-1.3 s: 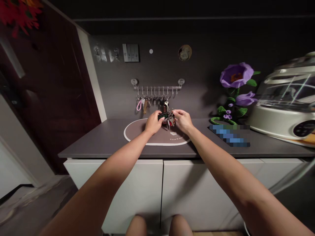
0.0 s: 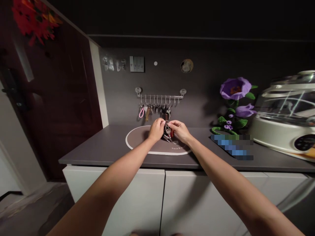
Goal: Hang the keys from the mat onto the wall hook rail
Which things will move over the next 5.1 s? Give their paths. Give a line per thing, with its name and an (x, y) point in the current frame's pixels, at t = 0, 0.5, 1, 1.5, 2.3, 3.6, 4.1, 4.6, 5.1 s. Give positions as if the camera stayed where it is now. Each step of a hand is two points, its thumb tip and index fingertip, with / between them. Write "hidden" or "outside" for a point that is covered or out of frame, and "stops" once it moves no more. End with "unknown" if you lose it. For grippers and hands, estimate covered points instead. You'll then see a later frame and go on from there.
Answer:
key bunch with black fob and red tag: (168, 130) (170, 128) (176, 113) stops
left hand: (164, 121)/(165, 123) (162, 121)/(163, 121) (162, 123)/(163, 126) (162, 123)/(163, 126) (160, 123)/(161, 125) (160, 130)/(161, 128) (159, 131)/(160, 129) (160, 129)/(161, 129) (165, 128)/(165, 129)
right hand: (169, 124)/(168, 124) (173, 119)/(173, 121) (179, 104)/(180, 105) (177, 102)/(179, 103) (176, 105)/(177, 107) (168, 130)/(167, 129) (164, 132)/(164, 132) (164, 131)/(164, 131) (166, 127)/(166, 127)

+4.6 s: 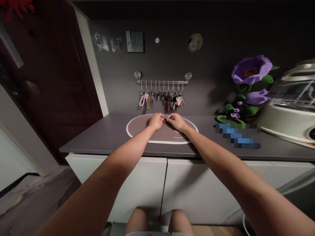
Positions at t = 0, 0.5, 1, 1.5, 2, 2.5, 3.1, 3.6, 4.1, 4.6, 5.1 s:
key ring with red key: (165, 119) (169, 117) (166, 116) (169, 115) (185, 102) (188, 93) (186, 99) (185, 99) stops
left hand: (162, 118)/(164, 118) (168, 116)/(168, 118) (164, 113)/(165, 114) (167, 112)/(167, 114) (167, 113)/(166, 116) (166, 113)/(166, 116) (166, 115)/(166, 116) (170, 115)/(159, 95) (156, 135)/(145, 107) (147, 106)/(139, 96) (150, 90)/(150, 94)
right hand: (167, 120)/(167, 120) (169, 116)/(169, 116) (168, 115)/(167, 115) (169, 112)/(170, 113) (184, 96)/(185, 99) (187, 89)/(187, 87) (185, 96)/(186, 96) (175, 110)/(184, 95) (174, 131)/(187, 106) (183, 101)/(187, 95) unknown

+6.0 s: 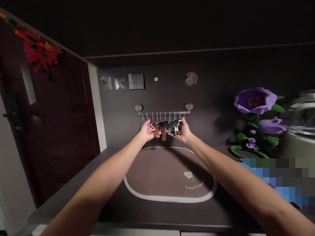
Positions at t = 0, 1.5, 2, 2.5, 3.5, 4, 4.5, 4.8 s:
keys with pink loop strap: (152, 127) (154, 108) (150, 129) (143, 155) (134, 166) hidden hidden hidden
key bunch with black fob and red tag: (176, 128) hidden hidden (175, 154) (189, 160) (190, 159) stops
key ring with red key: (180, 128) hidden hidden hidden hidden hidden (202, 166) (202, 166)
keys with brass-colored pendant: (157, 132) (159, 116) (156, 139) (143, 169) (147, 170) stops
keys with brown leather fob: (164, 133) (163, 114) (161, 136) (156, 161) stops
left hand: (151, 120)/(155, 122) (149, 108)/(158, 104) (145, 127)/(151, 125) (145, 146)/(147, 148) (140, 159)/(142, 154) (153, 156)/(144, 164) (134, 149)/(131, 173) (135, 148)/(135, 170)

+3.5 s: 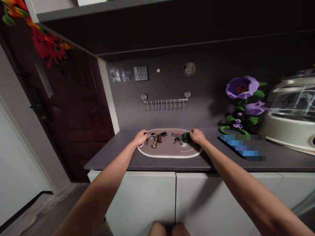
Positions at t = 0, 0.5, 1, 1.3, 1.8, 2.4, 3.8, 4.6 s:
keys with pink loop strap: (143, 142) hidden hidden hidden (141, 141) (141, 141) (142, 133) (143, 132)
left hand: (148, 136)/(149, 134) (158, 130)/(152, 137) (144, 128)/(144, 142) (145, 127)/(146, 141) (148, 123)/(147, 125) (147, 134)/(147, 136) (147, 124)/(145, 125) (147, 124)/(145, 124)
right hand: (189, 131)/(189, 134) (168, 133)/(171, 143) (180, 126)/(181, 141) (177, 125)/(177, 140) (154, 122)/(154, 126) (151, 131)/(150, 132) (149, 128)/(148, 127) (148, 126)/(149, 126)

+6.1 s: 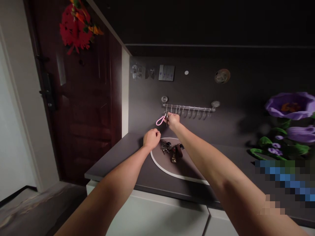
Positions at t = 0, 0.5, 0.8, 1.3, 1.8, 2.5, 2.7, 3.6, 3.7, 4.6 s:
small silver key set: (165, 146) (165, 146) (165, 146) (165, 146) (165, 146) (166, 147) (167, 145) (169, 141) (169, 141) (173, 119)
left hand: (158, 132)/(158, 135) (159, 132)/(159, 136) (161, 134)/(161, 138) (164, 139)/(163, 140) (163, 144)/(160, 147) (167, 142)/(165, 143) (167, 139)/(165, 139) (168, 135)/(166, 136) (168, 135)/(166, 136) (166, 139)/(166, 143)
right hand: (168, 113)/(168, 113) (167, 117)/(167, 116) (167, 119)/(167, 118) (170, 132)/(170, 130) (168, 144)/(166, 144) (168, 144)/(166, 143) (168, 140)/(167, 139) (169, 136)/(169, 137) (169, 136)/(169, 137) (175, 115)/(176, 115)

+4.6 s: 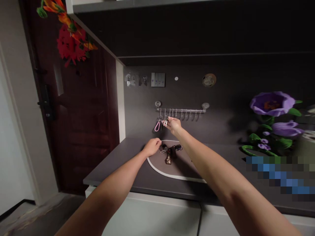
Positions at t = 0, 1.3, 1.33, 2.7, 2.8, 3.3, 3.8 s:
left hand: (161, 141)/(161, 146) (158, 140)/(159, 144) (158, 140)/(159, 144) (158, 142)/(159, 144) (159, 142)/(159, 143) (160, 139)/(159, 140) (161, 139)/(161, 139)
right hand: (168, 118)/(169, 118) (167, 124)/(167, 121) (168, 124)/(167, 122) (163, 147)/(162, 146) (163, 146)/(162, 146) (163, 142)/(162, 141) (163, 140)/(164, 141)

